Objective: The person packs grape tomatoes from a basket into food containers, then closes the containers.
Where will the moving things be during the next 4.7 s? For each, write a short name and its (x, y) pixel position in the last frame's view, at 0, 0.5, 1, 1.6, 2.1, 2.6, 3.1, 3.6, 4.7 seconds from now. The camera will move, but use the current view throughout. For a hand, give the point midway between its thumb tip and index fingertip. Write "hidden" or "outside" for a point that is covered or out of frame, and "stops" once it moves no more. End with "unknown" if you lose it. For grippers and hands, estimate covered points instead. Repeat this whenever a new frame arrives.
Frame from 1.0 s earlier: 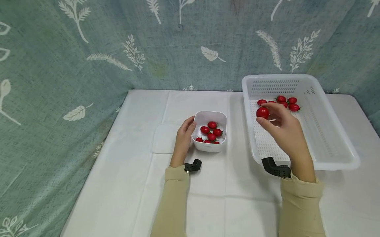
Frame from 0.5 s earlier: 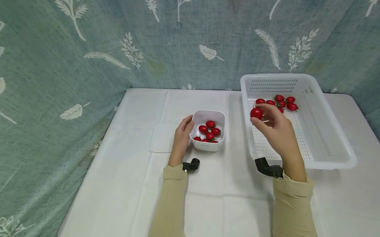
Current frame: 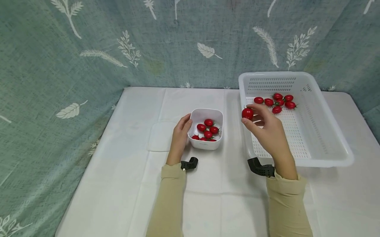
red grape tomato: (248, 114) (236, 117) (225, 123) (214, 130) (213, 131) (210, 131) (209, 127) (209, 124) (209, 124)
right hand: (237, 113) (226, 116) (214, 122) (204, 129) (203, 130) (203, 130) (203, 131) (204, 129) (233, 117)

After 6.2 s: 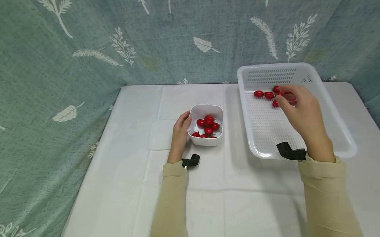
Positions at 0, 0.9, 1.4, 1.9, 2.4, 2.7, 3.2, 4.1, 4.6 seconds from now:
red grape tomato: (276, 103) (276, 103) (276, 103) (273, 102) (267, 104) (268, 105) (273, 101) (262, 92) (247, 91)
right hand: (271, 93) (268, 95) (270, 101) (265, 102) (257, 106) (258, 108) (262, 105) (251, 92) (237, 91)

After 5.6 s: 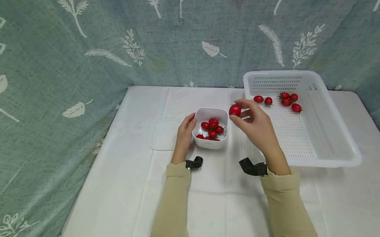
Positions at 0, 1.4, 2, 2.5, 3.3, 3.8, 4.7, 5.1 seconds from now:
red grape tomato: (235, 111) (218, 124) (214, 128) (215, 129) (213, 132) stops
right hand: (225, 109) (209, 122) (205, 126) (206, 127) (206, 129) (207, 127) (218, 119) (238, 111)

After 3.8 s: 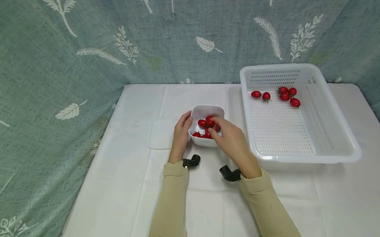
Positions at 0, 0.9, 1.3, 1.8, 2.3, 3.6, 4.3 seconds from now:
right hand: (203, 125) (213, 118) (233, 109) (256, 102) (267, 94) (279, 87) (284, 97)

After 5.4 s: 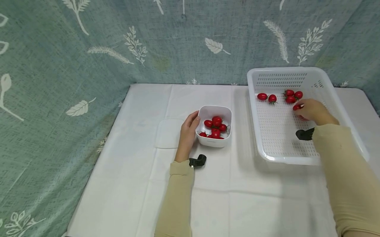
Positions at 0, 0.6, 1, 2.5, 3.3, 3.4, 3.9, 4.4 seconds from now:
red grape tomato: (297, 108) (300, 100) (295, 98) (260, 103) (260, 104) (259, 104) (255, 107) (243, 111)
right hand: (287, 112) (285, 104) (279, 101) (247, 103) (249, 102) (249, 103) (245, 106) (231, 109)

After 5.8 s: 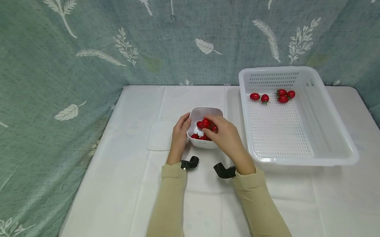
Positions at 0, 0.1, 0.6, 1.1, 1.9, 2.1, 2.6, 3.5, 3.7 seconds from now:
red grape tomato: (206, 123) (204, 124) (199, 129) stops
right hand: (197, 124) (196, 124) (190, 130) (190, 129) (192, 127) (193, 126) (196, 124) (231, 109) (237, 107)

